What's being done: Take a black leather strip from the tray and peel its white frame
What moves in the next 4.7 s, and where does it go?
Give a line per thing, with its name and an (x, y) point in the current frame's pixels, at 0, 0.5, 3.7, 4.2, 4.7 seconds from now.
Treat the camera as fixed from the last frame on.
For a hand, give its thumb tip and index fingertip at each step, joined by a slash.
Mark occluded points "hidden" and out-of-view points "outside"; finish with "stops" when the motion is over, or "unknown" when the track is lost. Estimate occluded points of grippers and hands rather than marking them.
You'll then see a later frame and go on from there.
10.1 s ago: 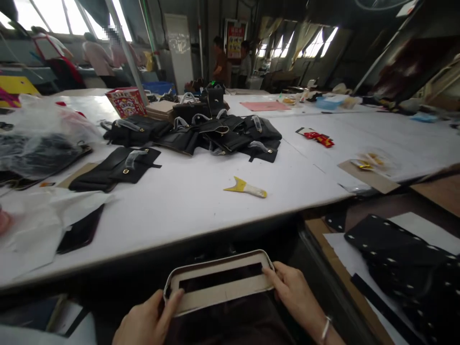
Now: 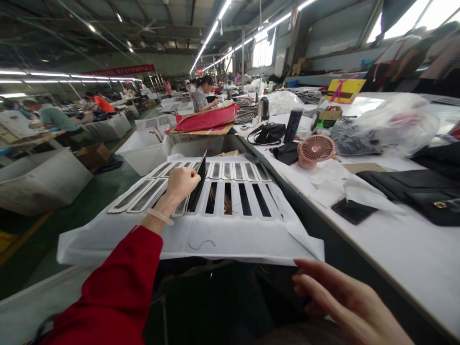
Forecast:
black leather insert with white-bordered base: (196, 184) (241, 192) hidden hidden hidden
left hand: (195, 177)/(196, 181) (225, 190)/(227, 198) unknown
right hand: (292, 270)/(283, 258) (203, 212)/(210, 206) unknown

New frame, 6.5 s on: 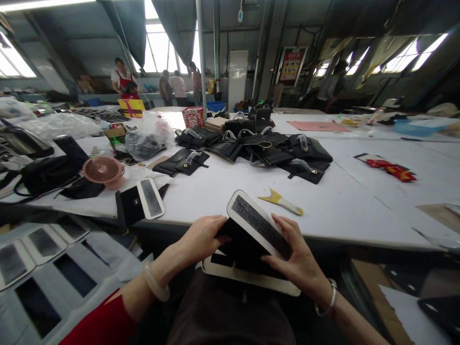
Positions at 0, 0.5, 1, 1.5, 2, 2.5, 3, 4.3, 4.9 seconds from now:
black leather insert with white-bordered base: (257, 231) (257, 248) (240, 260) (238, 264) (236, 267) (239, 267) (247, 268) (245, 262) (250, 262)
bag shell with cream oval rim: (248, 272) (240, 278) (214, 277) (210, 277) (205, 277) (207, 275) (218, 275) (217, 251) (225, 251)
left hand: (228, 240)/(231, 235) (224, 258)/(227, 248) (196, 254)/(201, 255) unknown
right hand: (266, 251)/(273, 217) (275, 265)/(268, 235) (263, 272)/(248, 243) unknown

